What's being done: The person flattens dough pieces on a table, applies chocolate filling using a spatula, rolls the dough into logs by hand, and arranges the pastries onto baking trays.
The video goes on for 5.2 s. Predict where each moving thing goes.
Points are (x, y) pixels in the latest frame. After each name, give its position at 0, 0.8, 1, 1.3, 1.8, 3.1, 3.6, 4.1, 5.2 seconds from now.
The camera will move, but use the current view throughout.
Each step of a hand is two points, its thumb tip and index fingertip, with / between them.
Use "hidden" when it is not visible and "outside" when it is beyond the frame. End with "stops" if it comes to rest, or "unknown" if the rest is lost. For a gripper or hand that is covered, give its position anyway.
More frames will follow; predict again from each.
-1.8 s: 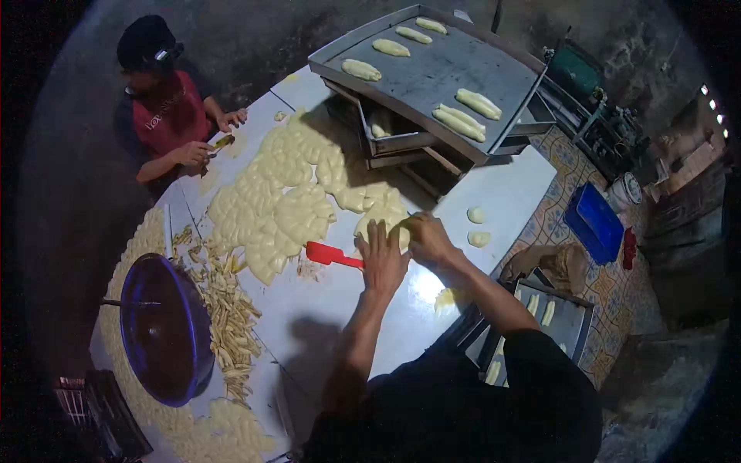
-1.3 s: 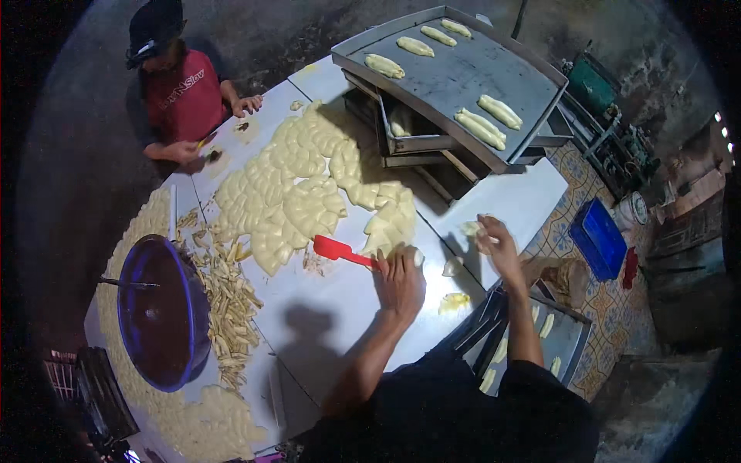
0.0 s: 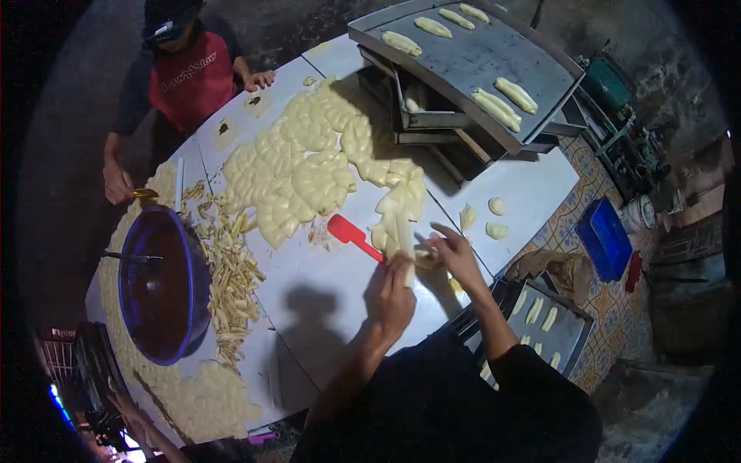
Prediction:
small dough lump: hidden hidden hidden hidden hidden (318, 239) (385, 217) (379, 218) (379, 218)
small dough lump: hidden hidden hidden hidden hidden (451, 278) (405, 275) stops
left hand: (400, 276)/(407, 257) (402, 326)/(402, 292) (421, 292)/(403, 251) (416, 246)/(410, 228) (406, 249)/(392, 224) (331, 228)/(332, 227) (380, 222)/(373, 212) (411, 244)/(418, 222) (378, 237)/(377, 232)
right hand: (428, 237)/(431, 226) (436, 232)/(434, 220) (442, 241)/(439, 230) (481, 238)/(481, 220) (415, 235)/(427, 216) (448, 277)/(444, 261) (414, 235)/(416, 229) (448, 224)/(451, 218) (485, 216)/(479, 209)

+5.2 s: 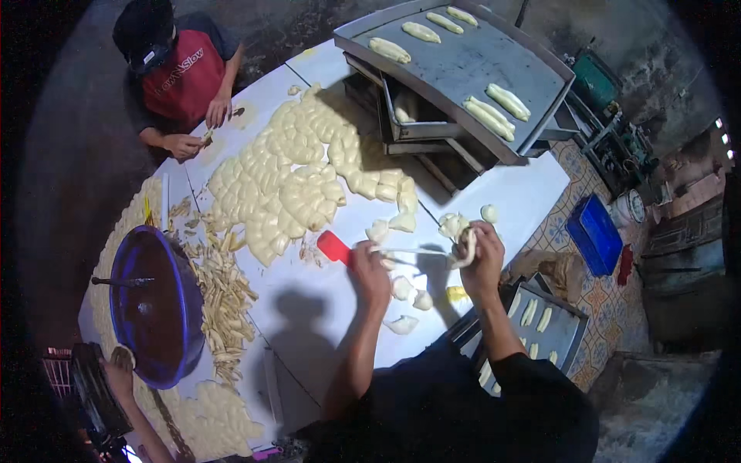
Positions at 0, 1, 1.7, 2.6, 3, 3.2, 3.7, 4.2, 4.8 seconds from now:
pastry dough piece: hidden hidden (405, 251) (337, 334) (346, 332) (340, 329) (351, 344) (347, 349) (357, 357)
small dough lump: hidden hidden hidden (402, 288) (426, 300) stops
left hand: (375, 248)/(374, 243) (424, 273)/(433, 242) (394, 269)/(384, 234) (323, 321)/(323, 311) (331, 331)/(310, 312) (323, 338)/(316, 321) (342, 342)/(324, 325) (343, 344)/(335, 333) (370, 350)/(339, 327)
right hand: (484, 227)/(478, 219) (443, 280)/(436, 266) (400, 257)/(400, 248) (400, 282)/(398, 271) (363, 315)/(353, 293) (347, 337)/(334, 320) (350, 336)/(345, 328) (351, 341)/(343, 333) (365, 347)/(345, 332)

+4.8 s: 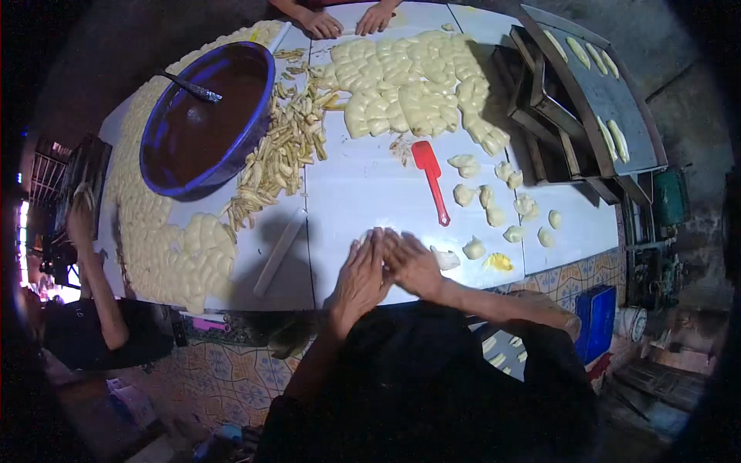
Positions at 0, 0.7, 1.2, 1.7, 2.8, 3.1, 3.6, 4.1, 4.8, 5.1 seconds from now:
red spatula: (432, 181) (432, 181) (432, 181) (432, 165) (242, 141) (250, 145) (269, 134) (285, 146) (406, 257) (450, 195)
white rolling pin: (280, 252) (374, 237) (379, 251) (385, 192) (288, 272) (283, 269) (286, 266) (279, 270) (279, 265) (280, 264)
pastry dough piece: (384, 266) (381, 239) stops
left hand: (395, 269)/(381, 231) (346, 258)/(355, 243) (355, 248)/(344, 221) (393, 204)/(384, 164) (320, 281)/(309, 259) (317, 280)/(310, 259) (313, 280)/(307, 263) (302, 273)/(296, 259) (283, 272)/(273, 252) (286, 271)/(275, 250)
right hand: (390, 266)/(383, 239) (396, 258)/(393, 234) (389, 241)/(390, 223) (435, 169)/(438, 151) (245, 131)/(245, 125) (258, 139)/(254, 131) (259, 149)/(257, 148) (282, 135)/(278, 142) (410, 273)/(408, 250) (438, 198)/(439, 184)

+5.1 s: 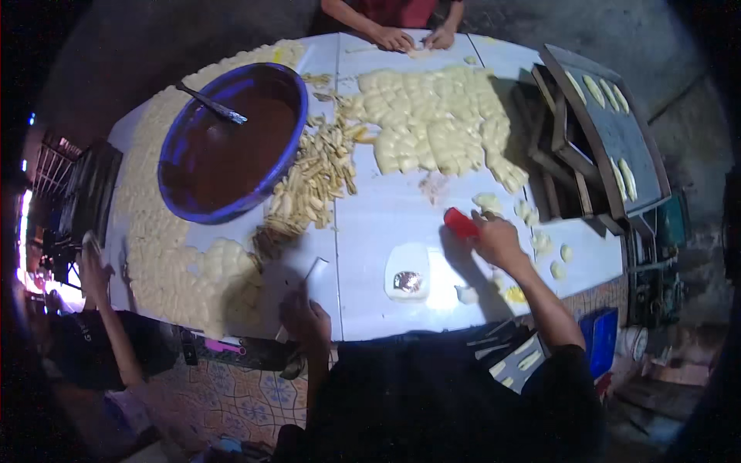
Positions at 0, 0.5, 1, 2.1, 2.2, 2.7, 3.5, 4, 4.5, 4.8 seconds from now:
red spatula: (467, 228) (470, 229) (470, 229) (454, 221) (440, 224) (389, 237) (454, 218) (465, 223) stops
white rolling pin: (302, 297) (296, 283) stops
banana slice: hidden (347, 211) (358, 224) (373, 242) (374, 241) (373, 245) (399, 279) hidden hidden hidden
left hand: (305, 302)/(295, 282) (316, 287)/(310, 271) (345, 275)/(347, 262) (368, 245)/(367, 239) (368, 244)/(367, 237) (368, 245)/(370, 242) (386, 275)/(388, 268) (394, 299)/(395, 291) (395, 287)/(396, 264) (395, 287)/(387, 266)
right hand: (458, 234)/(459, 220) (361, 205)/(362, 199) (367, 235)/(367, 230) (465, 229)/(460, 213) (456, 228)/(449, 216) (403, 236)/(393, 227) (444, 233)/(444, 224) (416, 299)/(410, 290) (415, 285)/(408, 271) (414, 283)/(419, 263)

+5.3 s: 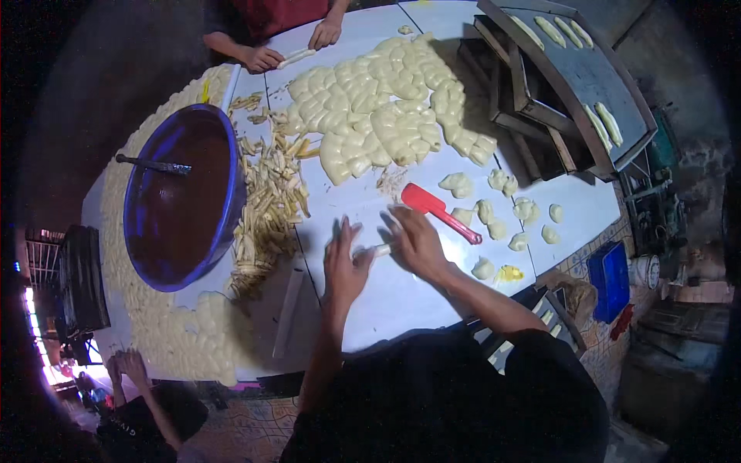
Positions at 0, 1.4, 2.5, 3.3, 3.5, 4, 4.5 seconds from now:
red spatula: (440, 212) (440, 212) (440, 212) (440, 212) (413, 189) (277, 202) (210, 212)
white rolling pin: (288, 314) (288, 314) (366, 279) (359, 252) (356, 243) (294, 336) (301, 336)
pastry dough piece: (380, 251) (395, 330) stops
left hand: (365, 244)/(345, 213) (362, 287)/(354, 265) (346, 292)/(347, 277) (326, 217)/(301, 197) (340, 218)/(314, 193) (309, 328)/(299, 312) (323, 334)/(311, 323)
right hand: (391, 228)/(388, 208) (381, 279)/(372, 267) (391, 278)/(384, 262) (377, 227)/(373, 210) (410, 193)/(413, 175) (291, 201)/(288, 196) (214, 221)/(214, 224)

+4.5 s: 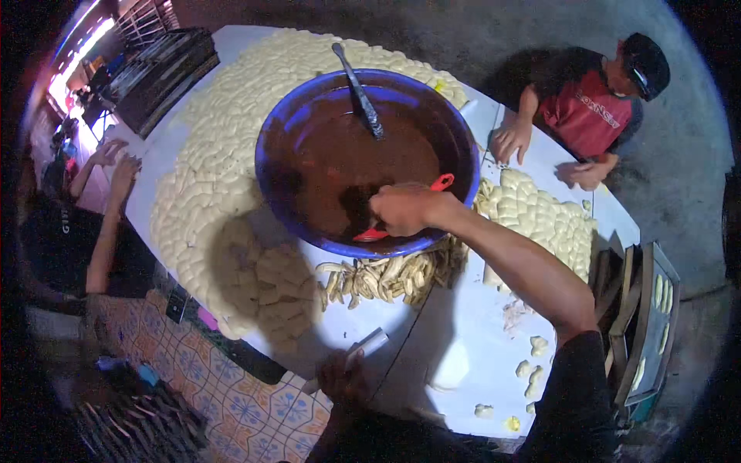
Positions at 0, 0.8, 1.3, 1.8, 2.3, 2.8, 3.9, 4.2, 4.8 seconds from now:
red spatula: (401, 211) (475, 367) (457, 382) (517, 346) stops
banana slice: hidden hidden hidden hidden (441, 274) (445, 355) hidden hidden hidden
left hand: (355, 367)/(353, 352) (349, 355)/(353, 340) (340, 349)/(346, 333) (346, 351)/(350, 334) (342, 352)/(343, 336) (436, 352)/(441, 347) (428, 360)/(439, 348) (440, 340)/(439, 311) (426, 358)/(444, 345)
right hand: (393, 219)/(382, 216) (467, 378)/(458, 360) (460, 399)/(465, 380) (444, 277)/(446, 268) (438, 286)/(439, 267) (449, 359)/(451, 352) (446, 368)/(452, 356) (447, 347)/(468, 326) (454, 377)/(450, 361)

